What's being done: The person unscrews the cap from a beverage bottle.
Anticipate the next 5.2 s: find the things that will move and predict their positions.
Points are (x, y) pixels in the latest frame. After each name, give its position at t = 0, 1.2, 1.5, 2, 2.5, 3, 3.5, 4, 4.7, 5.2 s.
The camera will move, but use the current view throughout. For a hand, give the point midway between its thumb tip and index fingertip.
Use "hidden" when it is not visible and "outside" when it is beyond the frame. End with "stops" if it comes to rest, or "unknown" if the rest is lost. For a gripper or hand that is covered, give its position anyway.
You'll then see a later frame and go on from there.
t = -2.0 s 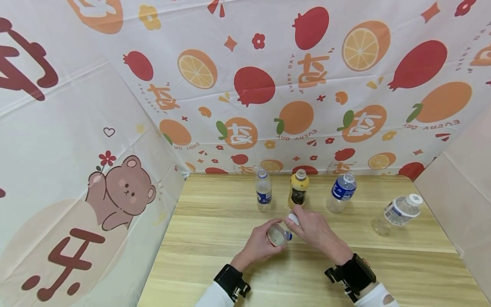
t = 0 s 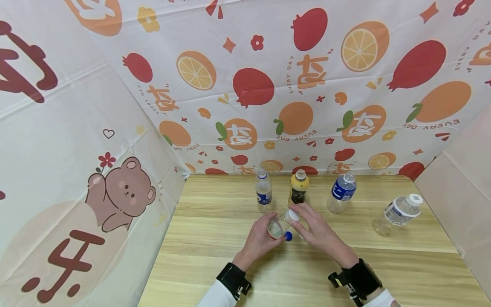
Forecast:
wide plain white cap: (293, 215) (295, 217) (295, 217) (295, 216) (294, 215) (293, 218) (294, 214) (295, 212) (300, 211) (316, 215)
right hand: (289, 217) (288, 216) (289, 217) (288, 217) (289, 217) (287, 220) (288, 213) (289, 214) (295, 213) (312, 216)

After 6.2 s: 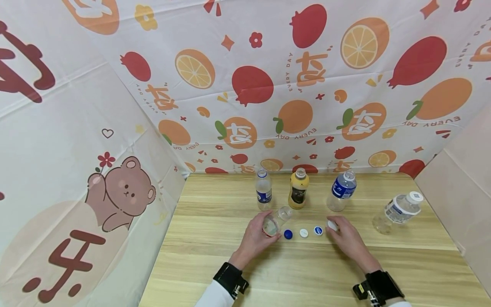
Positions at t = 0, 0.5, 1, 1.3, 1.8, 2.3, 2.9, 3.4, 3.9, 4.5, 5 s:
small clear bottle: (275, 223) (275, 222) (274, 223) (272, 222) (256, 214) (243, 206) (234, 193) (237, 192) (237, 194) stops
left hand: (275, 227) (275, 228) (274, 228) (273, 227) (257, 216) (244, 208) (234, 195) (236, 192) (235, 195) (231, 201) (229, 209)
right hand: (329, 227) (331, 231) (330, 233) (330, 234) (333, 228) (336, 229) (340, 230) (340, 232) (343, 229) (368, 213) (413, 200)

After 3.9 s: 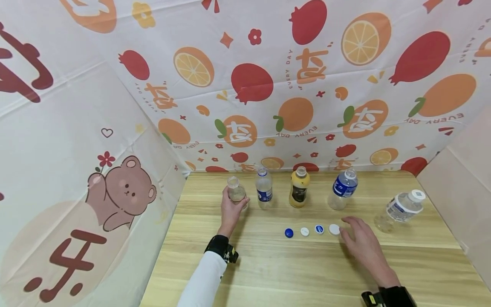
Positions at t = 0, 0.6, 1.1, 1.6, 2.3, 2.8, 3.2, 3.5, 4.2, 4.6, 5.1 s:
tall clear bottle with white label: (398, 211) (398, 211) (398, 211) (398, 211) (398, 211) (395, 213) (385, 211) (368, 210) (329, 211) (309, 213) (297, 214)
white cap with gray print: (418, 195) (418, 195) (418, 195) (418, 195) (418, 196) (414, 199) (404, 199) (387, 200) (348, 200) (326, 201) (312, 202)
left hand: (235, 194) (231, 200) (229, 208) (230, 211) (232, 214) (230, 213) (235, 212) (243, 212) (275, 219) (288, 223) (291, 221)
right hand: (344, 227) (370, 211) (414, 199) (425, 201) (410, 205) (401, 207) (390, 207) (375, 207) (334, 209) (314, 211) (299, 212)

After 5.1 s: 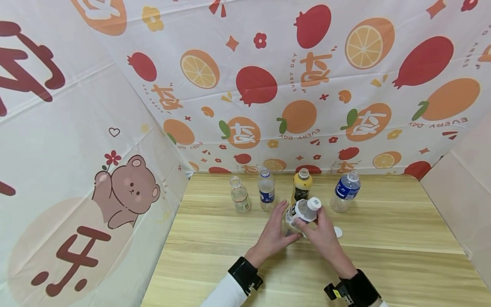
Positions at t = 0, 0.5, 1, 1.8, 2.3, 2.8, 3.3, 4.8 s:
tall clear bottle with white label: (299, 215) (295, 217) (294, 218) (287, 223) stops
white cap with gray print: (315, 204) (309, 205) (307, 206) (306, 211) stops
left hand: (293, 222) (293, 221) (293, 224) (288, 228) (285, 227) stops

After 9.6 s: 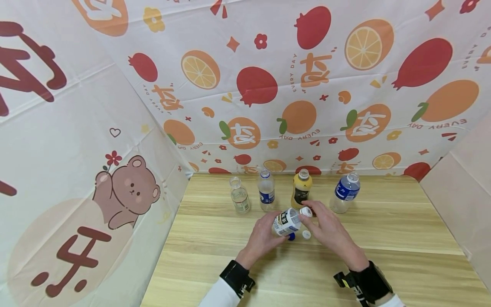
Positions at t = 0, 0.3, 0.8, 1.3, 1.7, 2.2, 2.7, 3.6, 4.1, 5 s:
white cap with gray print: (306, 212) (308, 213) (306, 212) (305, 211) (304, 210) (304, 209) (303, 210) (305, 209) (305, 209) (316, 203)
left hand: (284, 229) (285, 229) (284, 228) (283, 228) (283, 227) (282, 227) (282, 226) (283, 226) (282, 226) (277, 222)
right hand: (301, 214) (303, 216) (303, 210) (303, 212) (303, 210) (302, 211) (302, 213) (303, 211) (302, 211) (315, 205)

